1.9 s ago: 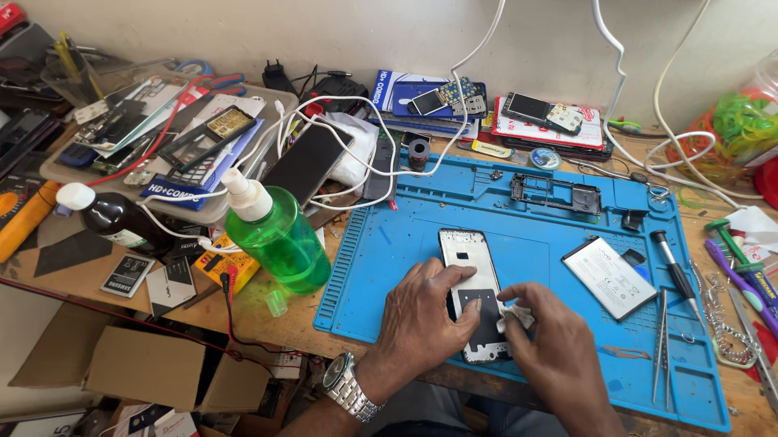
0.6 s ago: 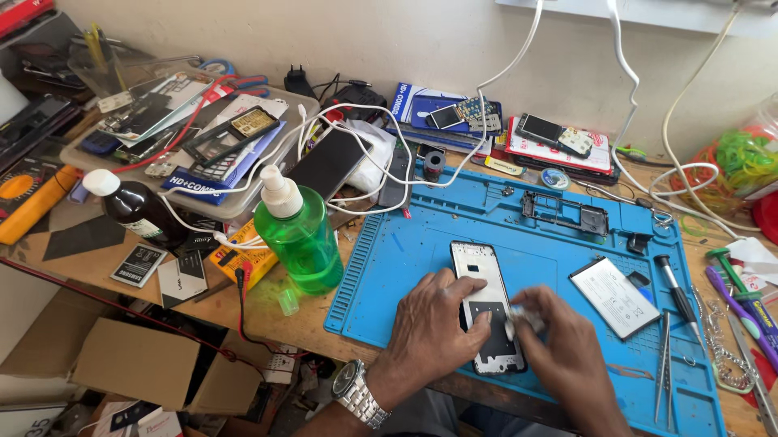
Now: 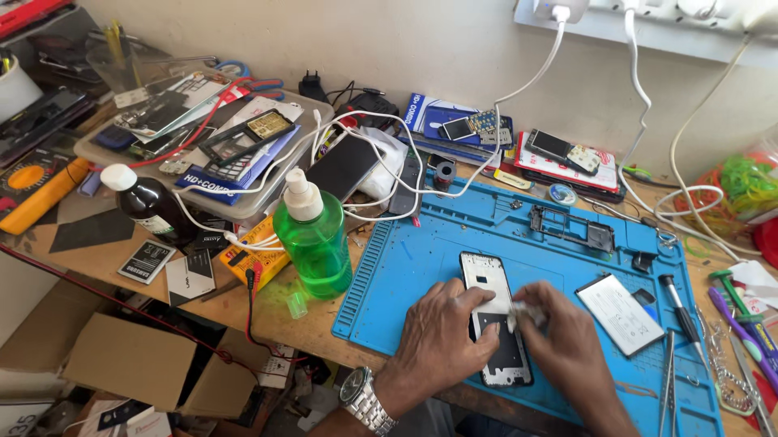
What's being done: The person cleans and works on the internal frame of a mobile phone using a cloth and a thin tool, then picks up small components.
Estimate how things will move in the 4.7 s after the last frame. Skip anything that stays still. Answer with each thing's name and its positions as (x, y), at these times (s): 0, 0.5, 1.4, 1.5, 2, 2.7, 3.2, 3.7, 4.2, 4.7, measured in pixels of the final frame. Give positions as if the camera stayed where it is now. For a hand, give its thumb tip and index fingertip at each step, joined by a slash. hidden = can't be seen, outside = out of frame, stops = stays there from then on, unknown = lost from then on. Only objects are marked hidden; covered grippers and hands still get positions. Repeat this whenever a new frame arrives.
small crumpled white cloth: (523, 316) (515, 287) (508, 263) (542, 246) (528, 347) (532, 372) (523, 344) (524, 341) (533, 376) (515, 312)
right hand: (515, 312)/(519, 295) (512, 290)/(513, 274) (512, 261)/(511, 247) (541, 243)/(549, 232) (526, 342)/(530, 330) (528, 360)/(537, 359) (528, 346)/(535, 348) (527, 338)/(533, 335) (529, 360)/(538, 362) (516, 304)/(526, 305)

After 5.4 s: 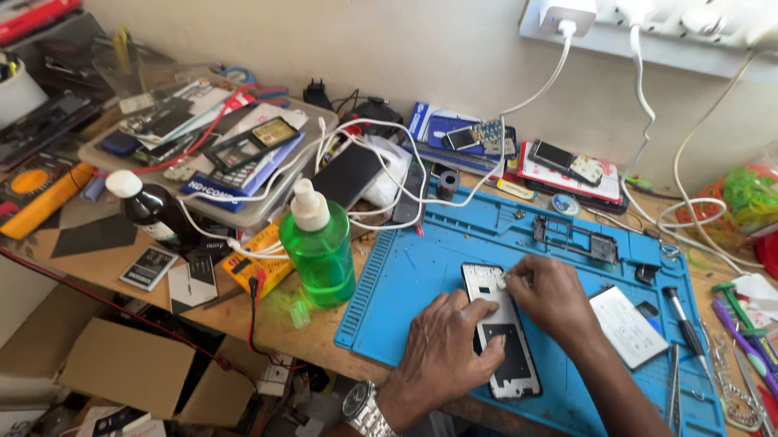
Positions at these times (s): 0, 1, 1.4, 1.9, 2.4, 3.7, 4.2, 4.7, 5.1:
phone internal frame: (500, 330) (500, 329) (499, 328) (502, 329) (500, 330) (500, 361) (502, 359) (479, 349) (483, 351)
small crumpled white cloth: (507, 283) (512, 290) (504, 275) (502, 273) (504, 282) (548, 302) (512, 287) (544, 305) (522, 305)
left hand: (500, 340)/(492, 309) (497, 339)/(490, 307) (498, 339)/(491, 308) (500, 343)/(492, 312) (497, 342)/(488, 312) (490, 348)/(489, 321) (492, 352)/(488, 321) (483, 336)/(468, 277) (493, 337)/(481, 286)
right hand: (511, 281)/(518, 279) (514, 277)/(516, 275) (510, 274)/(514, 271) (508, 270)/(511, 268) (506, 275)/(506, 272) (545, 312)/(547, 302) (514, 293)/(515, 287) (544, 301)/(539, 290) (526, 308)/(530, 310)

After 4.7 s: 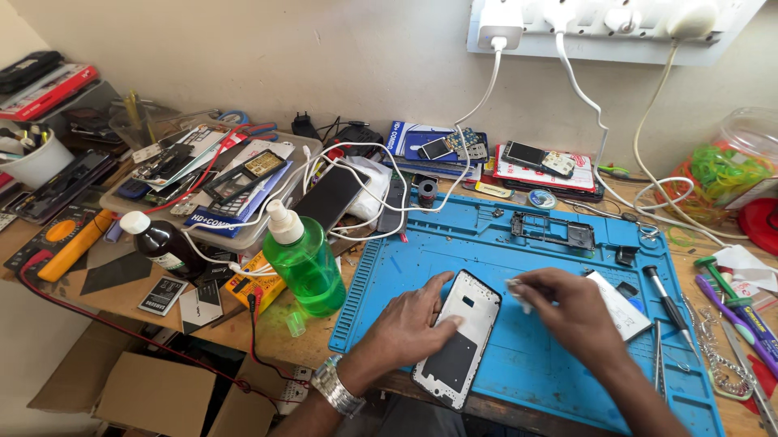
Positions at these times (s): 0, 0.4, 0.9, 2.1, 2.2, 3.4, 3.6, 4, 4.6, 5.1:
phone internal frame: (458, 339) (460, 340) (459, 340) (459, 337) (459, 337) (462, 343) (461, 342) (461, 343) (472, 322) (476, 330)
small crumpled white cloth: (519, 293) (500, 295) (500, 304) (514, 284) (506, 301) (535, 282) stops
metal tweezers: (659, 363) (659, 363) (659, 363) (659, 363) (659, 363) (659, 363) (659, 363) (659, 363) (662, 373) (657, 379)
left hand: (459, 325)/(445, 274) (467, 325)/(455, 280) (466, 324)/(459, 285) (467, 323)/(457, 283) (466, 322)/(456, 282) (456, 325)/(441, 278) (455, 324)/(442, 275) (455, 324)/(441, 276) (466, 317)/(442, 263) (486, 410)/(475, 329)
right hand: (519, 289)/(516, 280) (503, 297)/(509, 300) (505, 301)/(508, 300) (519, 287)/(517, 283) (513, 298)/(513, 290) (498, 304)/(511, 308) (500, 299)/(512, 305) (521, 290)/(520, 302) (661, 401)/(678, 366) (646, 396)/(652, 356)

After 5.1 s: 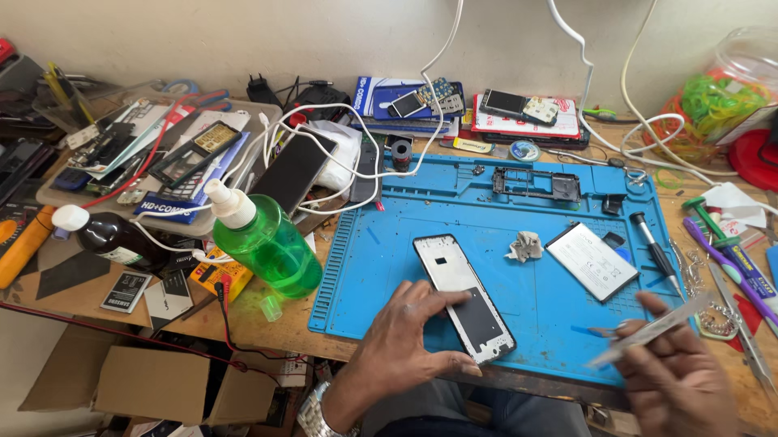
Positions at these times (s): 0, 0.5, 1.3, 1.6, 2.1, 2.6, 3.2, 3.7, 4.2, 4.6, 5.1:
metal tweezers: (650, 330) (597, 354) (623, 377) (599, 366) (602, 364) (608, 363) (592, 369) (609, 358) (628, 377) (621, 374) (579, 322)
left hand: (477, 380)/(463, 297) (483, 378)/(467, 307) (496, 375)/(517, 329) (505, 374)/(521, 330) (508, 374)/(523, 328) (506, 377)/(526, 329) (512, 379)/(527, 329) (509, 379)/(526, 328) (525, 379)/(523, 325) (496, 372)/(469, 375) (501, 369)/(507, 325)
right hand: (638, 346)/(645, 305) (562, 344)/(565, 323) (578, 355)/(586, 338) (561, 347)/(566, 330) (563, 346)/(568, 332) (567, 343)/(571, 331) (556, 344)/(561, 325) (567, 338)/(567, 326) (591, 361)/(588, 347) (611, 372)/(602, 361) (538, 314)/(538, 297)

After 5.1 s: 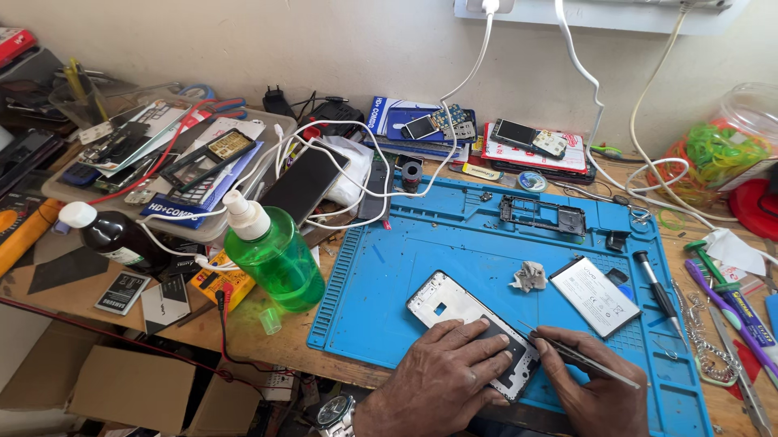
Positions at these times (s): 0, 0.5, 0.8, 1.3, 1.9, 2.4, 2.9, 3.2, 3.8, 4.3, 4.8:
metal tweezers: (583, 359) (579, 357) (571, 348) (557, 341) (551, 334) (520, 303) (526, 301) (525, 300) (481, 298) (616, 348) (530, 424)
left hand: (502, 402)/(509, 357) (503, 398)/(513, 356) (501, 394)/(511, 357) (505, 396)/(511, 358) (502, 395)/(510, 357) (503, 396)/(509, 361) (507, 398)/(502, 365) (505, 401)/(504, 366) (498, 404)/(503, 369) (497, 406)/(505, 362) outside/(509, 425)
right hand: (540, 347)/(541, 330) (538, 349)/(540, 330) (529, 342)/(530, 321) (520, 335)/(519, 316) (513, 329)/(512, 310) (488, 306)/(486, 288) (493, 304)/(489, 288) (489, 303)/(485, 278) (488, 306)/(459, 285) (582, 335)/(573, 317) (527, 375)/(522, 352)

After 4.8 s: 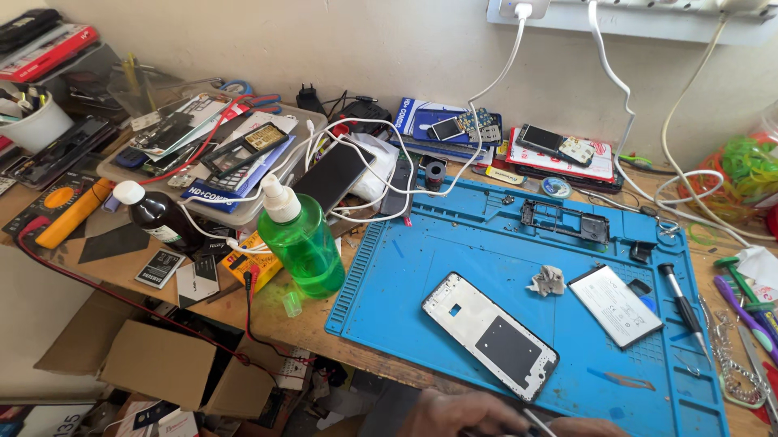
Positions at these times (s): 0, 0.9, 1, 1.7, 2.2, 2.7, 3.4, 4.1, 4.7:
phone internal frame: (491, 336) (495, 391) (512, 411) (482, 340) (480, 337) (479, 337) (478, 340) (476, 335) (471, 335)
small crumpled white cloth: (546, 282) (546, 282) (546, 282) (546, 282) (546, 282) (546, 282) (546, 282) (501, 305) (493, 341)
metal tweezers: (540, 424) hidden hidden (584, 363) (528, 332) (539, 311) (521, 315) (462, 282) (462, 282)
left hand: (509, 433)/(518, 418) (396, 360)/(383, 304) (393, 366)/(379, 308) (478, 380)/(500, 368) (478, 388)/(501, 370) (475, 387)/(499, 369) (468, 372)/(447, 285) (472, 394)/(471, 338) (478, 403)/(479, 347)
right hand: (540, 376)/(536, 352) (522, 398)/(554, 339) (519, 403)/(552, 345) (600, 338)/(582, 331) (510, 331)/(509, 305) (529, 315)/(525, 301) (573, 299)/(552, 265) (493, 314)/(496, 297) (542, 358)/(525, 355)

